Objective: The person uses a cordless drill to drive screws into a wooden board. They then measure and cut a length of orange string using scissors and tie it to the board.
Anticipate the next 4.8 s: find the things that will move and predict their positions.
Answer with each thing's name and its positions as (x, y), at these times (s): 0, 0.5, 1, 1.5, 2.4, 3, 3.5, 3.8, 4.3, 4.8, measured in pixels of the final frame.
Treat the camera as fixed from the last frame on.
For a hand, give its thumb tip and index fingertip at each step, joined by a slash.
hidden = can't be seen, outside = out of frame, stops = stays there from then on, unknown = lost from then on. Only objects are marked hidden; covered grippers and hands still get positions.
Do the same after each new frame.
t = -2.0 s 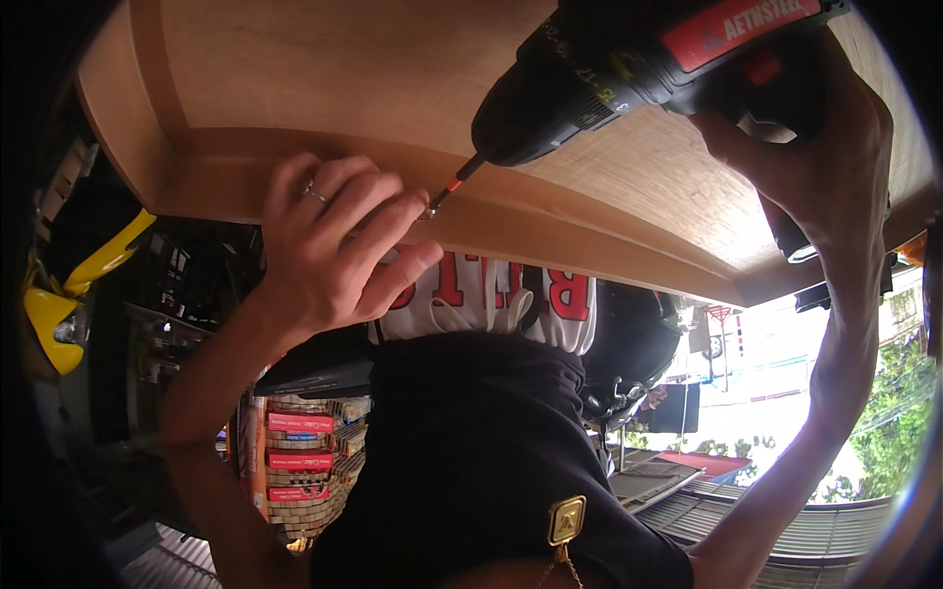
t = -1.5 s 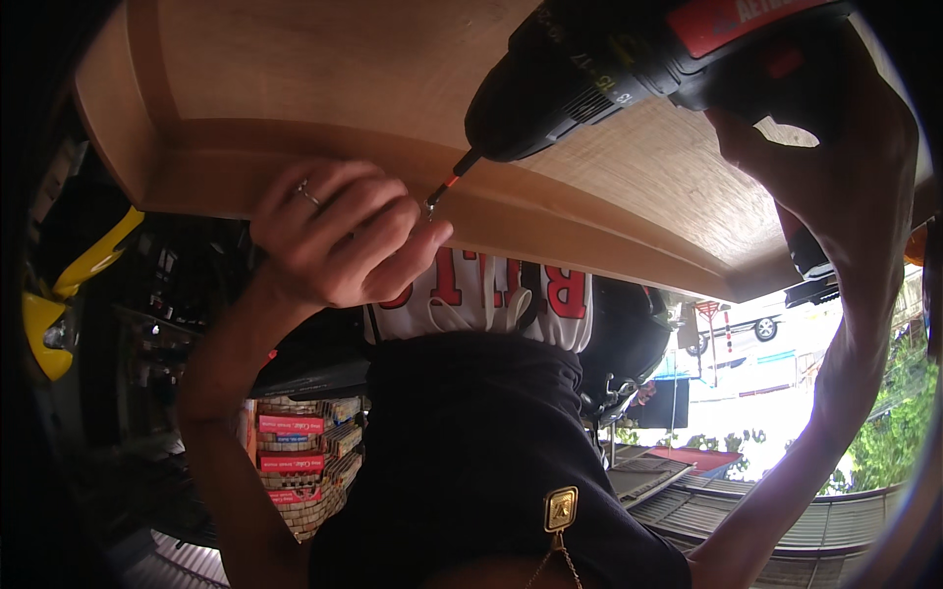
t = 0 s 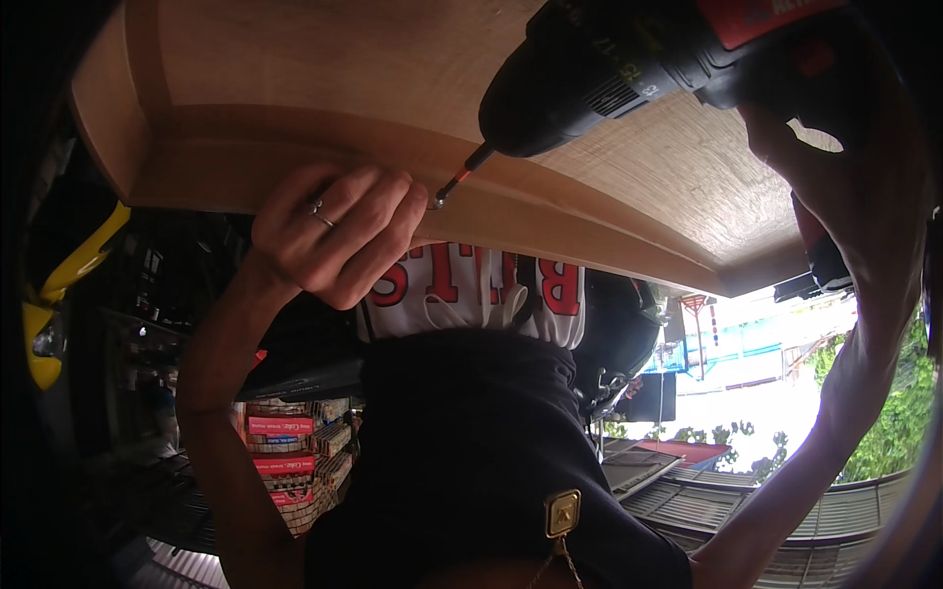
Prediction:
left hand: (401, 209)/(407, 195) (428, 224)/(413, 192) (432, 218)/(420, 197) (428, 215)/(422, 195) (422, 209)/(422, 202) (421, 213)/(420, 201) stops

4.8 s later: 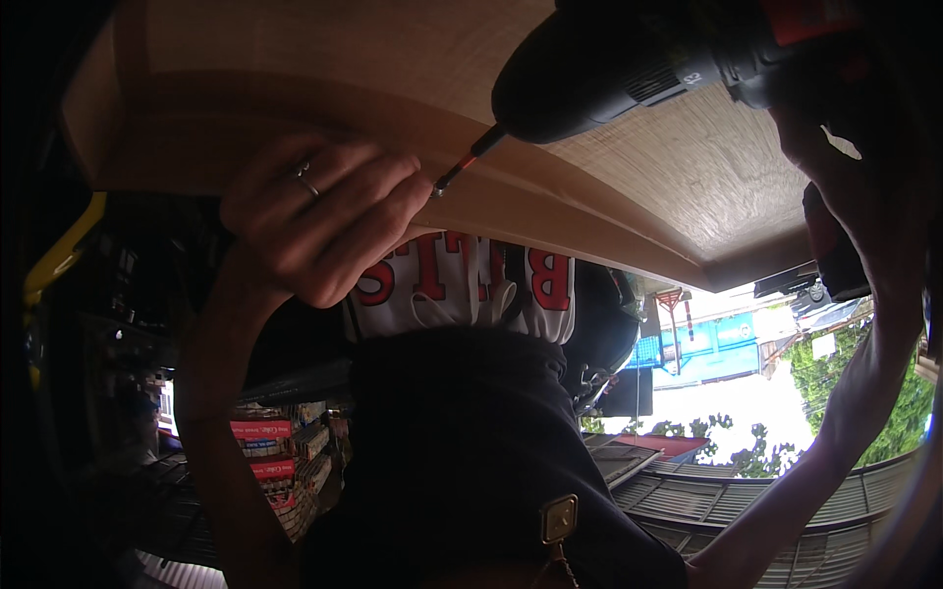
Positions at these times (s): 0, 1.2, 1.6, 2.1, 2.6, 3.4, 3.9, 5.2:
black and red cordless drill: hidden hidden hidden hidden (850, 271) (788, 212) (806, 248) (807, 259)
bundle of orange string: hidden hidden hidden hidden (883, 256) (883, 256) (883, 256) (897, 296)
small metal screw: (438, 191) (437, 193) (428, 194) (412, 187) hidden hidden hidden hidden
left hand: (421, 205)/(408, 186) (420, 203)/(409, 189) (400, 194)/(392, 192) (387, 202)/(378, 177) (449, 181)/(404, 146) (370, 83)/(360, 83) (379, 89)/(359, 89) (327, 127)/(314, 125)

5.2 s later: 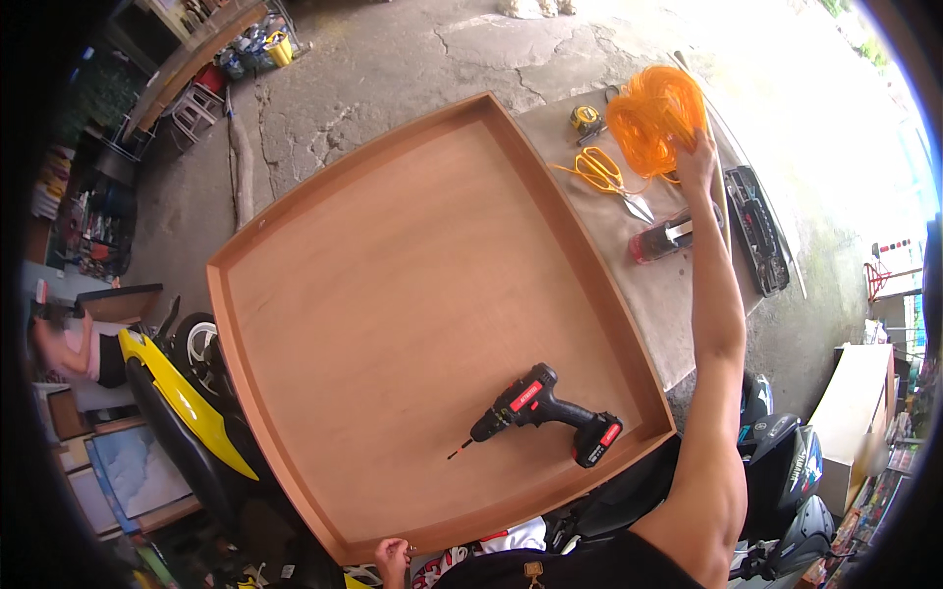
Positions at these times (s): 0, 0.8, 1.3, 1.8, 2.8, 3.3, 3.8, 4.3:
bundle of orange string: (657, 121) (376, 466) (371, 508) (388, 501) outside (356, 558) outside (367, 572)
left hand: (404, 541)/(402, 542) (373, 525)/(369, 496) (419, 539)/(415, 534) (392, 502)/(376, 484) (392, 581)/(385, 563) (361, 450)/(363, 442) outside (377, 517)/(377, 506)
right hand: (676, 141)/(693, 125) (423, 464)/(415, 446) (444, 506)/(457, 491) (431, 485)/(429, 473) outside outside (382, 549)/(357, 550) (680, 531)/(632, 563)

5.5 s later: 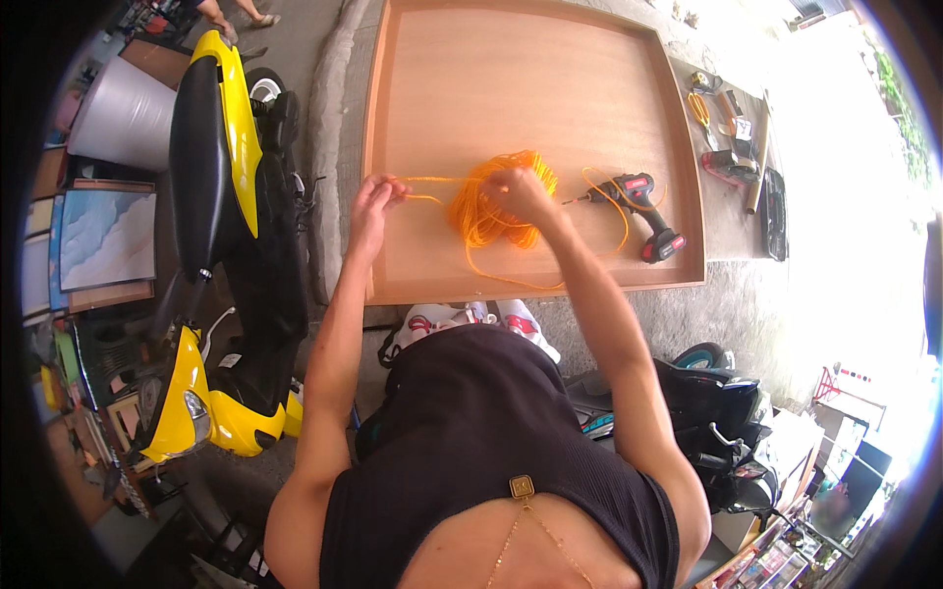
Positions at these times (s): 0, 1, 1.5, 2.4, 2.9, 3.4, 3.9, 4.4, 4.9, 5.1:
bundle of orange string: (502, 200) (526, 178) (642, 72) (553, 79) (572, 78) stops
left hand: (387, 183)/(395, 180) (518, 231)/(495, 215) (592, 140)/(624, 161) (446, 158)/(459, 124) (467, 268)/(485, 251) (454, 289)/(449, 288) (453, 290)/(445, 291) (464, 291)/(462, 290) (469, 279)/(462, 278) (461, 282)/(456, 277)
right hand: (485, 188)/(489, 176) (918, 270)/(921, 254) (607, 245)/(606, 244) (449, 202)/(453, 168) (485, 265)/(480, 260) (461, 287)/(453, 272) (474, 294)/(467, 290) (484, 282)/(492, 285) (468, 269)/(472, 277) (464, 278)/(469, 280)

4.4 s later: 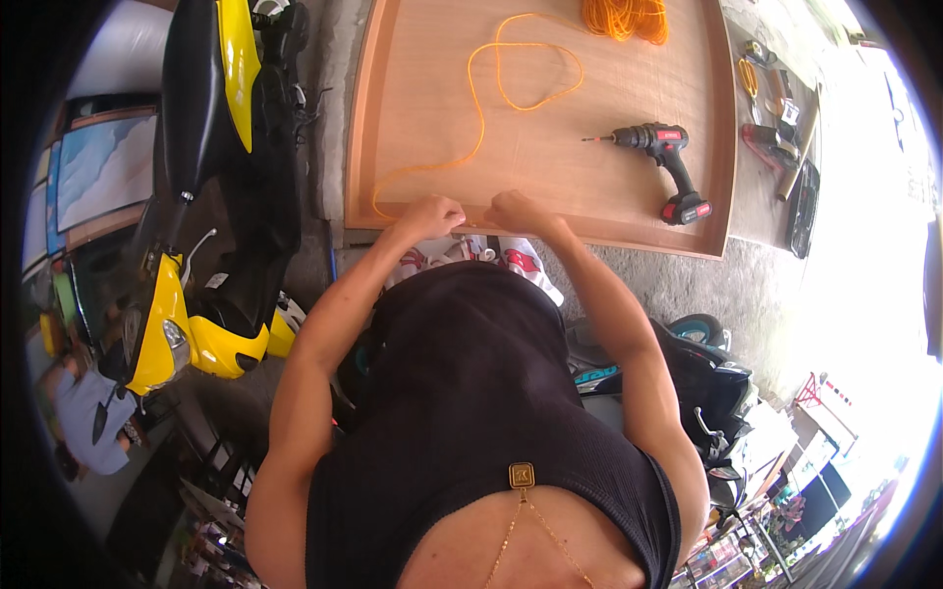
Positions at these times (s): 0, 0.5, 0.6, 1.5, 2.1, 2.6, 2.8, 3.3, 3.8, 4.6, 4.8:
right hand: (485, 212)/(494, 217) (469, 196)/(472, 206) (464, 205)/(470, 208) (469, 224)/(463, 220) (470, 221)/(469, 218) (482, 191)/(482, 198) (474, 218)/(471, 215) (469, 211)/(475, 216) (474, 205)/(473, 213) stops

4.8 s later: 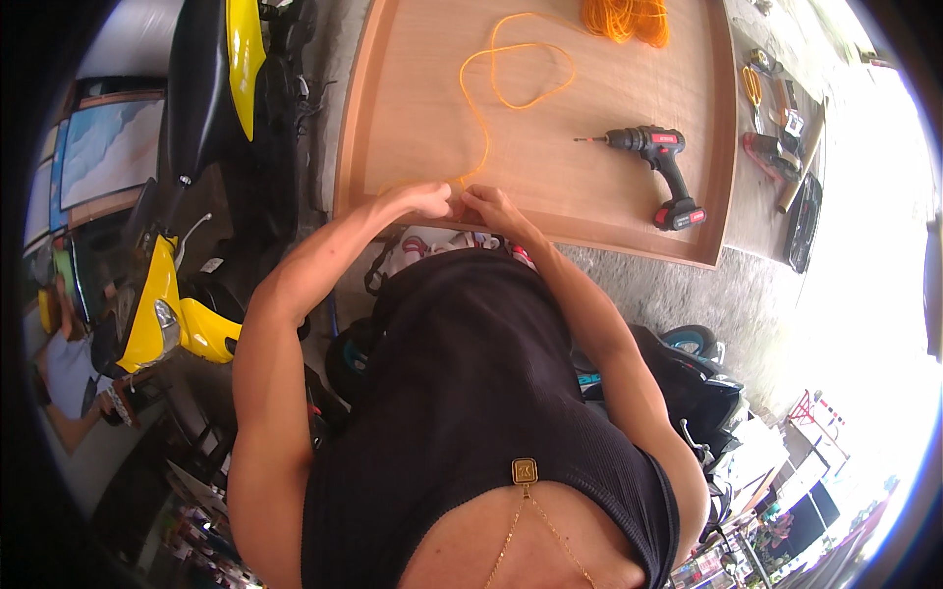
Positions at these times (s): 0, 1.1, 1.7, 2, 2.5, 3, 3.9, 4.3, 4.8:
right hand: (464, 196)/(461, 208) (465, 196)/(460, 208) (460, 216)/(460, 214) (460, 216)/(456, 211) (459, 208)/(446, 194) (458, 213)/(449, 203) (447, 212)/(452, 207) (459, 214)/(464, 210) (457, 216)/(457, 209)

